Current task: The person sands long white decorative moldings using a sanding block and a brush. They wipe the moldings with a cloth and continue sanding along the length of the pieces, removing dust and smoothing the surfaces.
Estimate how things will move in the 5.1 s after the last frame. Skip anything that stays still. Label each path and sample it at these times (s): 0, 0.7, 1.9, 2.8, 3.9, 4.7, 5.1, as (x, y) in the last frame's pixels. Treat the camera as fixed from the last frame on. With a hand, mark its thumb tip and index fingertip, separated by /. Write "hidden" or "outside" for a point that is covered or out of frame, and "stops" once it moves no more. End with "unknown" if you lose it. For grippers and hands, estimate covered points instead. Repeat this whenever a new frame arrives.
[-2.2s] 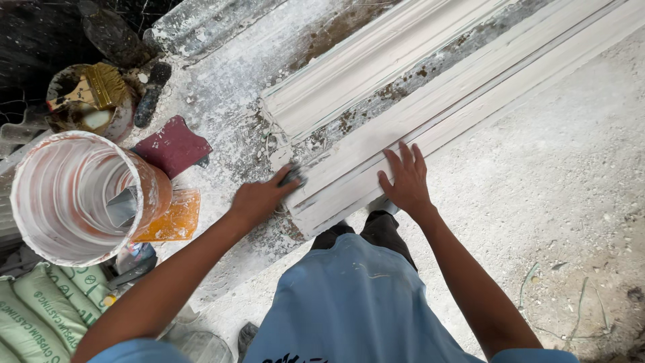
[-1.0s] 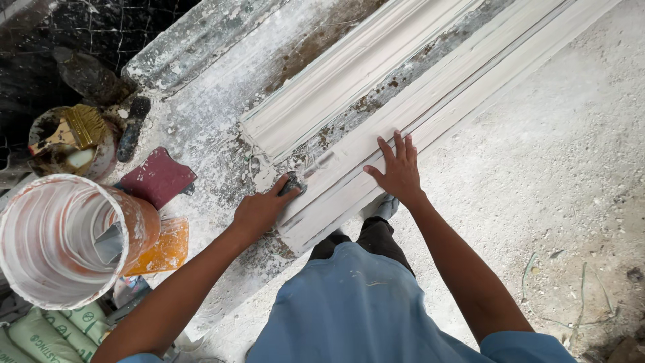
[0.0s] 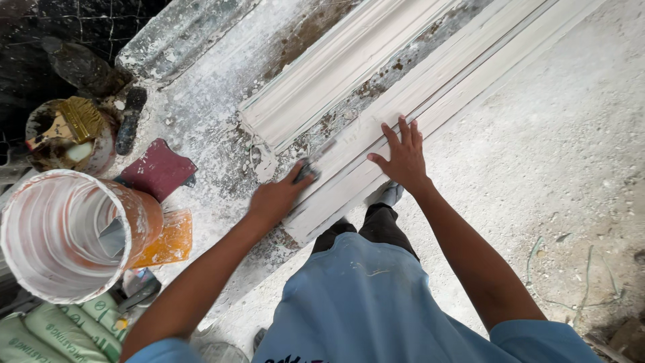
metal putty scraper with purple handle: (301, 174) (344, 136) (353, 129) (362, 120) (379, 101) (366, 116) (399, 89)
left hand: (285, 194)/(311, 178) (336, 150)/(355, 140) (340, 148)/(359, 136) (353, 134)/(373, 125) (369, 118)/(387, 107) (357, 130)/(381, 117) (387, 107)/(406, 96)
right hand: (367, 157)/(383, 124) (367, 158)/(384, 125) (367, 157)/(400, 117) (414, 130)/(441, 97) (420, 119)/(443, 84) stops

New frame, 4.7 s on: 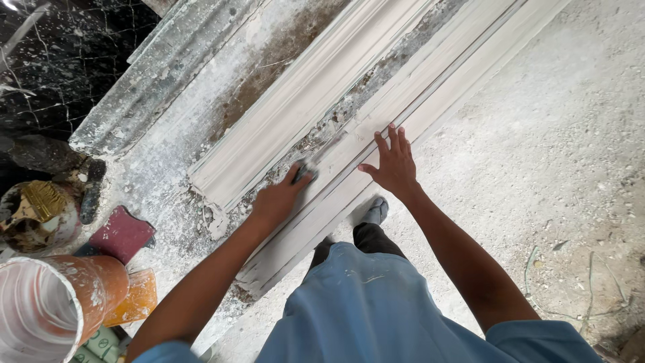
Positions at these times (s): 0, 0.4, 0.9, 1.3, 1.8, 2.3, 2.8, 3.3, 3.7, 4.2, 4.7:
metal putty scraper with purple handle: (299, 174) (328, 147) (350, 126) (341, 134) (332, 140) (359, 114) (369, 105) (385, 91) (352, 135) (315, 268) (330, 240)
left hand: (292, 189)/(315, 174) (318, 165)/(337, 151) (340, 146)/(358, 132) (334, 151)/(353, 136) (323, 161)/(344, 141) (352, 132)/(369, 116) (357, 128)/(377, 112) (367, 111)/(393, 96) (364, 154)/(350, 130) (331, 270)/(311, 277) (334, 240)/(336, 236)
right hand: (358, 168)/(378, 133) (357, 166)/(377, 131) (358, 166)/(378, 131) (358, 165)/(379, 131) (359, 165)/(379, 132) (366, 161)/(380, 130) (387, 156)/(389, 131) (464, 73)/(466, 51) (458, 74)/(451, 61) (367, 145)/(354, 138) (352, 168)/(339, 171)

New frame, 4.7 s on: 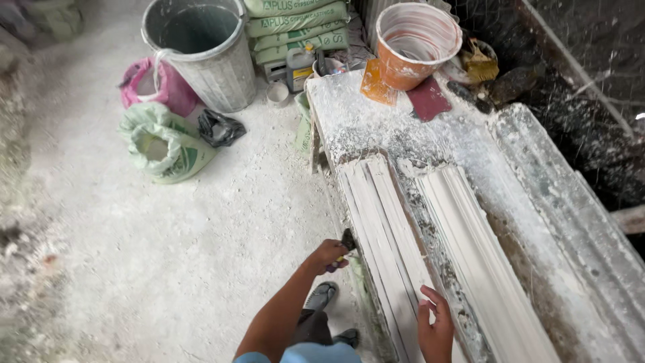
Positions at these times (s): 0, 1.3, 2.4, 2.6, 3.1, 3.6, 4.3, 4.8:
metal putty scraper with purple handle: (345, 247) (329, 256) (277, 266) (292, 281) (371, 311) (439, 349) (410, 202) (404, 181)
left hand: (344, 251)/(344, 253) (329, 266)/(327, 258) (287, 273)/(283, 267) (296, 286)/(294, 283) (371, 320)/(370, 307) (437, 362)/(443, 332) (402, 206)/(409, 189) (397, 191)/(402, 176)
right hand: (422, 304)/(423, 291) (415, 304)/(417, 295) (410, 323)/(410, 313) (402, 333)/(402, 325) outside outside (408, 215)/(418, 209) (408, 188)/(411, 184)

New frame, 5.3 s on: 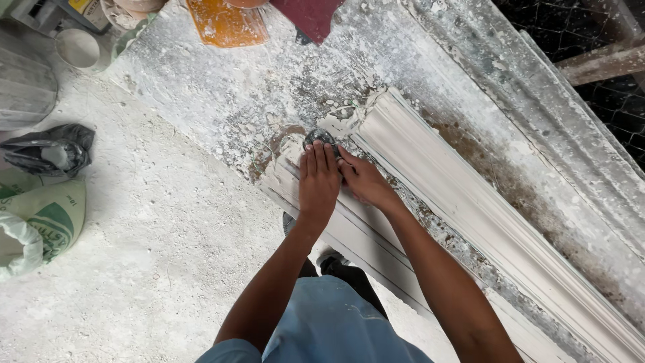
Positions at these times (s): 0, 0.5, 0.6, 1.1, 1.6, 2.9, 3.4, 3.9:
metal putty scraper with purple handle: (329, 147) (339, 157) (332, 148) (329, 142) (323, 140) (465, 274) (469, 278) (469, 280)
left hand: (336, 169)/(329, 148) (339, 164)/(331, 147) (340, 161)/(329, 146) (332, 158)/(323, 140) (327, 158)/(319, 136) (444, 268)/(468, 283) (454, 272)/(465, 284) (453, 270)/(464, 287)
right hand: (345, 165)/(341, 149) (349, 167)/(344, 149) (347, 164)/(343, 147) (339, 159)/(335, 139) (336, 155)/(332, 137) outside outside (508, 352)/(535, 358)

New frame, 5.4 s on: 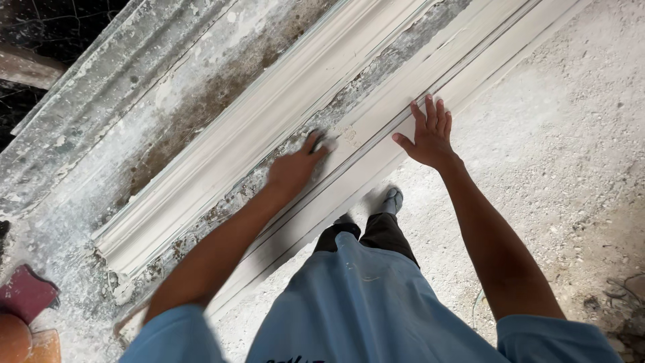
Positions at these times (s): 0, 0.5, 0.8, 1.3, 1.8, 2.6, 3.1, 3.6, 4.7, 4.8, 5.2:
metal putty scraper with purple handle: (317, 145) (296, 165) (338, 129) (343, 128) (355, 121) (368, 105) (398, 76) (373, 100) (365, 107) (379, 98) (391, 88)
left hand: (303, 169)/(330, 149) (279, 187)/(307, 166) (320, 155)/(346, 135) (324, 152)/(350, 135) (336, 146)/(362, 128) (358, 119)/(376, 110) (376, 107)/(402, 87) (353, 123)/(383, 103) (350, 127)/(379, 110) (364, 118)/(393, 101) (382, 107)/(407, 89)
right hand: (395, 137)/(417, 102) (394, 139)/(415, 104) (395, 138)/(416, 102) (395, 139)/(416, 103) (396, 137)/(417, 102) (396, 139)/(416, 104) (395, 137)/(415, 105) (472, 90)/(489, 54) (475, 64)/(494, 29) stops

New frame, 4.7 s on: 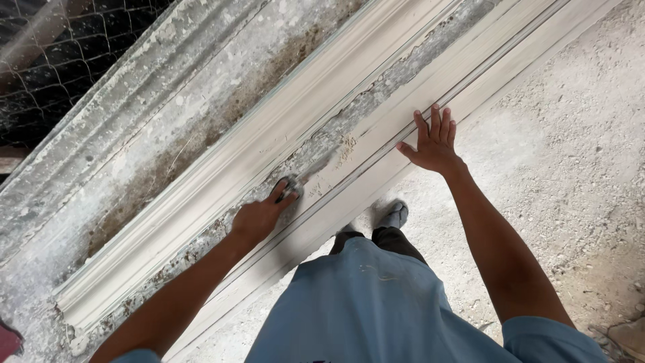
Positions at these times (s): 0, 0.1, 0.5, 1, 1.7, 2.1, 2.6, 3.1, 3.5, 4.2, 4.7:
metal putty scraper with purple handle: (286, 191) (299, 183) (309, 175) (310, 169) (367, 127) (382, 107) (332, 155) (352, 140) (392, 109) (380, 115) (405, 94)
left hand: (270, 210)/(301, 193) (284, 202)/(312, 186) (300, 192)/(325, 175) (299, 187)/(328, 171) (361, 145)/(379, 131) (362, 132)/(389, 115) (316, 175)/(344, 157) (336, 158)/(364, 142) (377, 130)/(399, 116) (368, 133)/(393, 118) (392, 110)/(417, 97)
right hand: (398, 147)/(419, 113) (398, 146)/(419, 113) (398, 147)/(419, 113) (398, 147)/(419, 113) (443, 135)/(445, 108) (471, 92)/(505, 50) (470, 95)/(504, 50) (473, 95)/(504, 50) stops

